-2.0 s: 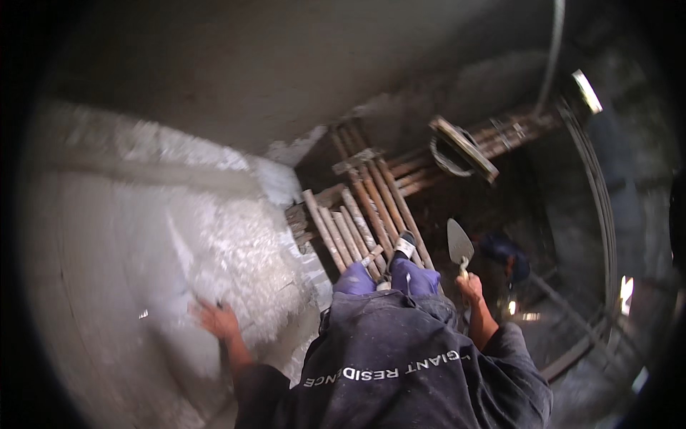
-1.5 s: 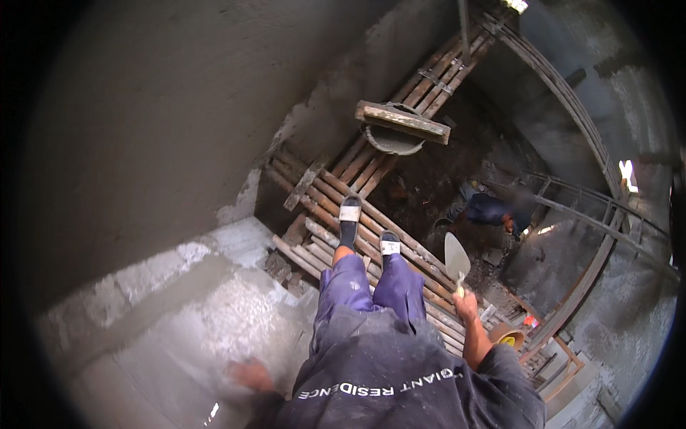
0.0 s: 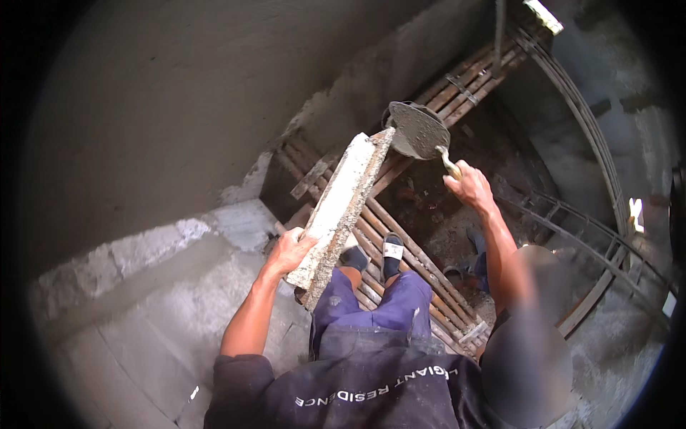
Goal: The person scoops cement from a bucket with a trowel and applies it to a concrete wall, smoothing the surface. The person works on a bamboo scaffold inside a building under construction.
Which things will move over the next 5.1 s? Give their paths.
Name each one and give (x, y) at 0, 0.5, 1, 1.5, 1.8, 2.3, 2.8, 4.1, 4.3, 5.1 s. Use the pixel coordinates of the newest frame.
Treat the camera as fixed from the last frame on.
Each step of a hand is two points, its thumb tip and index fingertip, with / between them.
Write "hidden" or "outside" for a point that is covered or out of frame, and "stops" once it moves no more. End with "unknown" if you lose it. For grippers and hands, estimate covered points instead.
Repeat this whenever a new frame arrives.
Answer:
steel trowel with wooden handle: (426, 137) (333, 213) (318, 328) (261, 289) (177, 215) (290, 322) (205, 275) (224, 292) (168, 241) (172, 235)
long wooden plastering float: (343, 214) (304, 250) (274, 283) (268, 321) (226, 344) (208, 326) (199, 352) (229, 316) (247, 310) (240, 329)
left hand: (316, 238)/(308, 240) (293, 264)/(291, 268) (270, 284)/(277, 291) (275, 337)/(285, 334) (242, 359)/(254, 346) (226, 316)/(225, 298) (216, 343)/(204, 325) (233, 333)/(250, 319) (247, 329)/(267, 324) (250, 360)/(266, 352)
right hand: (449, 178)/(459, 173) (376, 241)/(384, 231) (357, 340)/(362, 328) (315, 340)/(317, 321) (225, 252)/(228, 229) (315, 331)/(294, 322) (241, 278)/(221, 267) (228, 247)/(225, 248) (186, 216)/(186, 212) (190, 207)/(188, 199)

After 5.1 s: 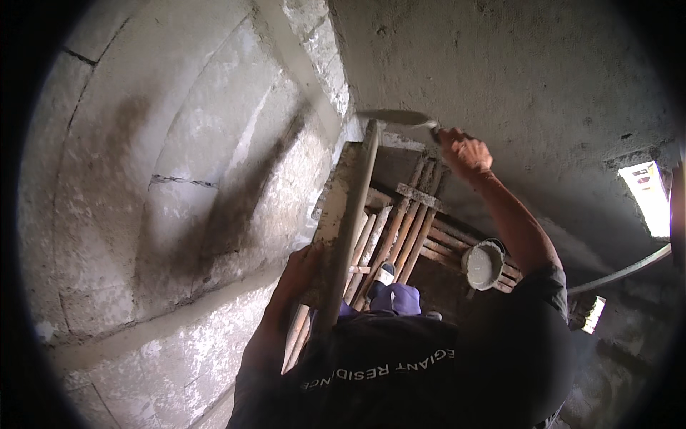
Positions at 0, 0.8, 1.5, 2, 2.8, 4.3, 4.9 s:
steel trowel with wooden handle: (403, 118) (412, 130) (384, 213) (435, 178) (389, 210) (514, 307) (548, 220)
long wooden plastering float: (346, 223) (345, 234) (339, 215) (334, 208) (318, 208) (515, 219) (464, 237)
left hand: (320, 248)/(323, 255) (318, 257)/(321, 263) (325, 221)/(316, 223) (323, 234)/(345, 229) (308, 222)/(332, 210) (501, 219)/(511, 212) (431, 245)/(438, 254)
right hand: (447, 145)/(447, 137) (447, 161)/(448, 150) (433, 228)/(430, 213) (444, 234)/(449, 229) (412, 250)/(424, 245) (475, 315)/(483, 317) (526, 263)/(531, 263)

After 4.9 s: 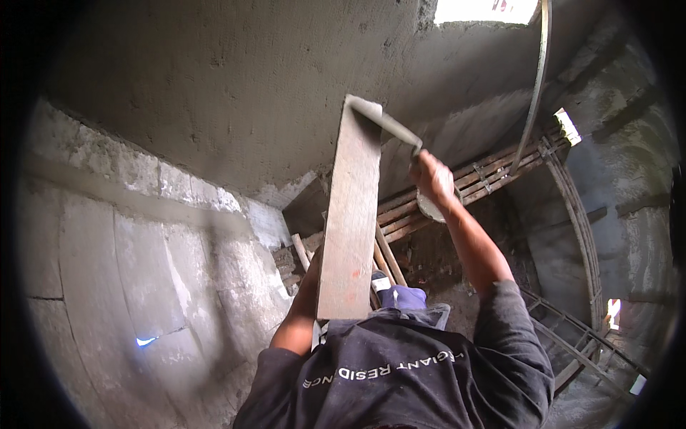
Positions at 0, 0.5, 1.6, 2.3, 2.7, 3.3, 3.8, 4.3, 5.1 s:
steel trowel with wooden handle: (392, 127) (414, 95) (427, 147) (337, 259) (343, 281) (429, 304) (456, 326) (479, 290) (501, 220)
long wooden plastering float: (350, 209) (345, 222) (351, 233) (340, 303) (345, 310) (399, 296) (434, 311) (460, 274) (481, 201)
left hand: (330, 239)/(349, 239) (317, 257)/(332, 259) (322, 277)/(321, 271) (336, 305)/(325, 292) (339, 319)/(328, 304) (325, 325)/(320, 310) (286, 333)/(281, 334) (296, 267)/(293, 270) (302, 195)/(299, 199)
right hand: (415, 171)/(419, 166) (448, 133)/(451, 124) (450, 175)/(455, 171) (370, 283)/(371, 272) (371, 308)/(378, 298) (421, 341)/(431, 337) (438, 351)/(448, 351) (456, 313)/(467, 317) (480, 234)/(491, 241)

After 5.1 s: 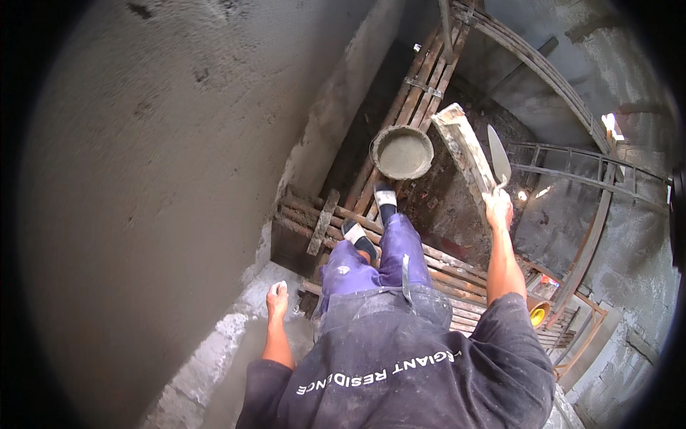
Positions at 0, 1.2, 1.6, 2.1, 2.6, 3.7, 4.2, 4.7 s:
steel trowel with wooden handle: (499, 161) (431, 154) (392, 154) (410, 154) (419, 151) (413, 164) (403, 172) (404, 160)
long wooden plastering float: (465, 152) (410, 120) stops
left hand: (284, 284)/(283, 284) (396, 169)/(395, 170) (400, 167)/(398, 168) (398, 168)/(397, 172) (387, 167)/(388, 173) (379, 166)/(380, 172) (376, 168)/(378, 172) (372, 165)/(374, 170)
right hand: (486, 195)/(500, 191) (432, 170)/(437, 168) (410, 171)/(414, 166) (423, 160)/(424, 157) (439, 161)/(445, 158) (417, 180)/(422, 179) (403, 188)/(408, 186) (406, 177)/(409, 178)

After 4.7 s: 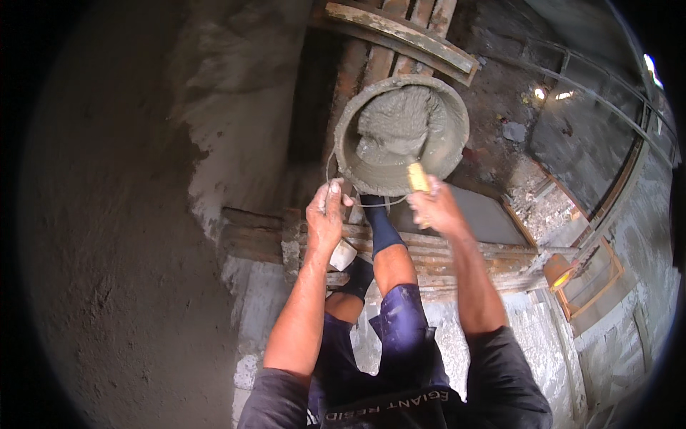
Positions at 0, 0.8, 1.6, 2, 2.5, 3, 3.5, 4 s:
steel trowel with wooden handle: (405, 145) (503, 243) (543, 334) (564, 298) (568, 297) (530, 289) (502, 333) (480, 347)
cement bucket with wire handle: (401, 135) (393, 139) (284, 353) (323, 389) (377, 314) (383, 290) stops
left hand: (337, 186)/(344, 185) (401, 189)/(406, 203) (292, 403)/(299, 384) (303, 425)/(315, 415) (387, 362)/(387, 347) (351, 330)/(342, 324) (426, 374)/(424, 366) (438, 396)/(435, 390)
right hand: (415, 196)/(420, 186) (489, 307)/(499, 290) (528, 363)/(532, 358) (557, 322)/(560, 317) (569, 322)/(572, 318) (539, 320)/(543, 312) (515, 348)/(521, 340) (507, 353)/(513, 342)

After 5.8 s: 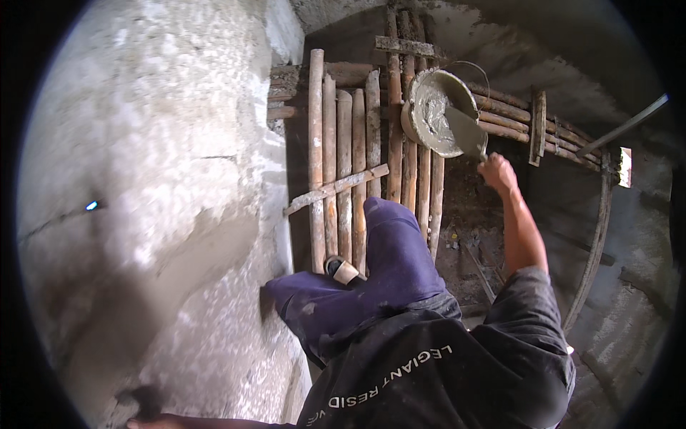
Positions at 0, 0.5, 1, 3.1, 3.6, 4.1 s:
steel trowel with wooden handle: (467, 134) (438, 129) (445, 119) (465, 115) (431, 123) (439, 110)
right hand: (484, 165)/(490, 163) (444, 147)/(447, 149) (453, 158)/(453, 161) (480, 145)/(485, 142) (438, 146)/(441, 151) (439, 147)/(432, 145)

